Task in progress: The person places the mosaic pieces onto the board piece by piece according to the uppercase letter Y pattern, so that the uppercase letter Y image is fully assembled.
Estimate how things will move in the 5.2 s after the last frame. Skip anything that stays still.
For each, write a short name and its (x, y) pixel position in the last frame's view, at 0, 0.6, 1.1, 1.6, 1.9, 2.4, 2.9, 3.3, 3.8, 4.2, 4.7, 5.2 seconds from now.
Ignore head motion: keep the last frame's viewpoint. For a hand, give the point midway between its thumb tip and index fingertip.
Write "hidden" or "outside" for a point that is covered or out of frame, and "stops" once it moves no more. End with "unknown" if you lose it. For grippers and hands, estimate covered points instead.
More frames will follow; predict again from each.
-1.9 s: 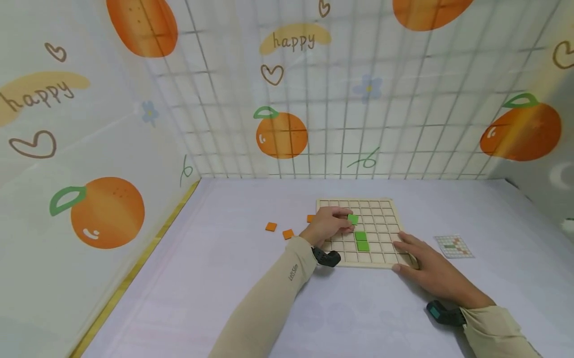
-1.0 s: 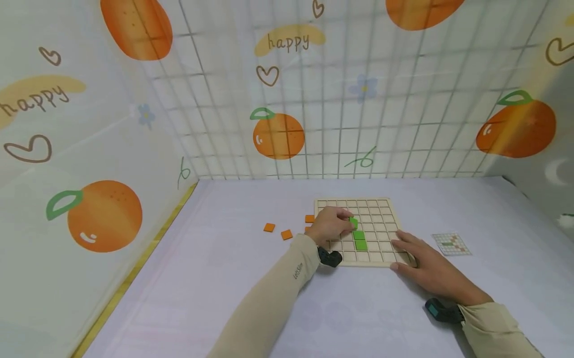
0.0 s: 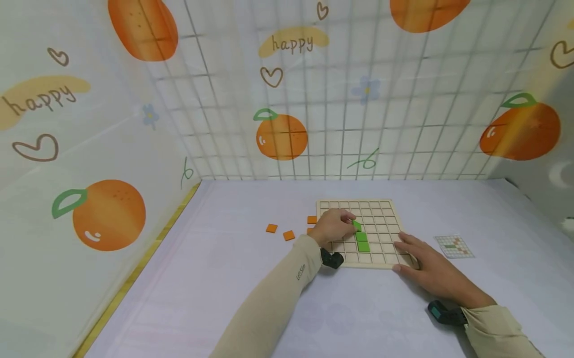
left hand: (354, 224) (353, 223) (354, 223) (354, 222) (354, 219) (333, 220) (305, 216) (283, 210) (264, 211) (267, 218) (269, 226) (271, 228)

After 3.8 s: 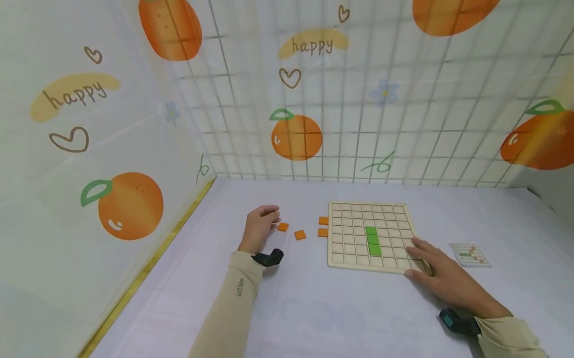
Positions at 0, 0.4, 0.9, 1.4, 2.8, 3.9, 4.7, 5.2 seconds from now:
orange square mosaic tile: (283, 227) (283, 227) (283, 227) (283, 226) (284, 222) (322, 212) (339, 213) (343, 214)
left hand: (277, 210) (279, 217) (281, 225) (283, 227) (282, 220) (319, 208) (335, 207) (340, 209)

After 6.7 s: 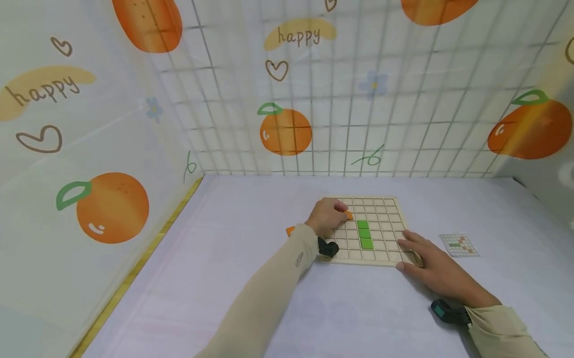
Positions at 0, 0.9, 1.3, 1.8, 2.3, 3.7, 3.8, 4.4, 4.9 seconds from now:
left hand: (346, 213) (347, 214) (347, 214) (347, 215) (347, 214) (332, 213) (328, 213) (301, 215) (288, 216)

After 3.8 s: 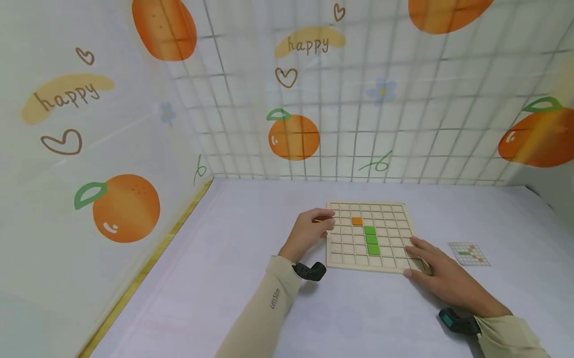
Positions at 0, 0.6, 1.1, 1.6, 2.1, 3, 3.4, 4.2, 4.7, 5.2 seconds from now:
left hand: (334, 217) (308, 218) (295, 219) (295, 228) (297, 233) (300, 234) (299, 232) (300, 227) (303, 226) (305, 224)

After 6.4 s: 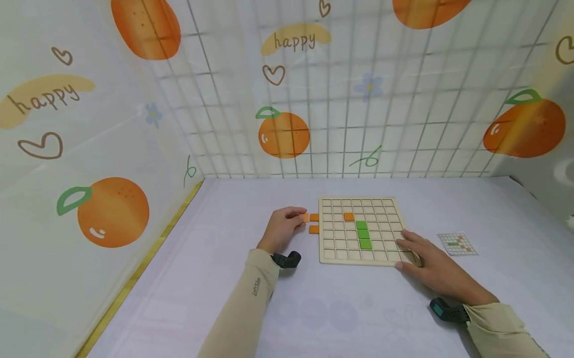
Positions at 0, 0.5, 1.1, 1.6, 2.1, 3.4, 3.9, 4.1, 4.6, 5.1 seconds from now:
orange square mosaic tile: (304, 218) (308, 215) (319, 210) (323, 209) (328, 208) (334, 208) stops
left hand: (303, 214) (308, 214) (318, 210) (322, 208) (326, 208) (333, 206) stops

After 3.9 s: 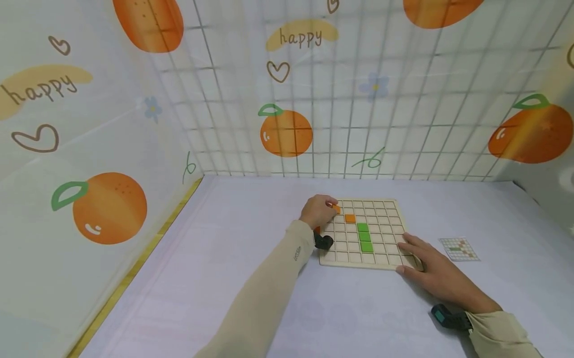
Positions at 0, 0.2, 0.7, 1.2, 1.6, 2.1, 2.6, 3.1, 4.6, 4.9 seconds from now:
left hand: (335, 207) (335, 207) (334, 207) (334, 208) (334, 209) (334, 208) (335, 209) (329, 205) (309, 224) (311, 230)

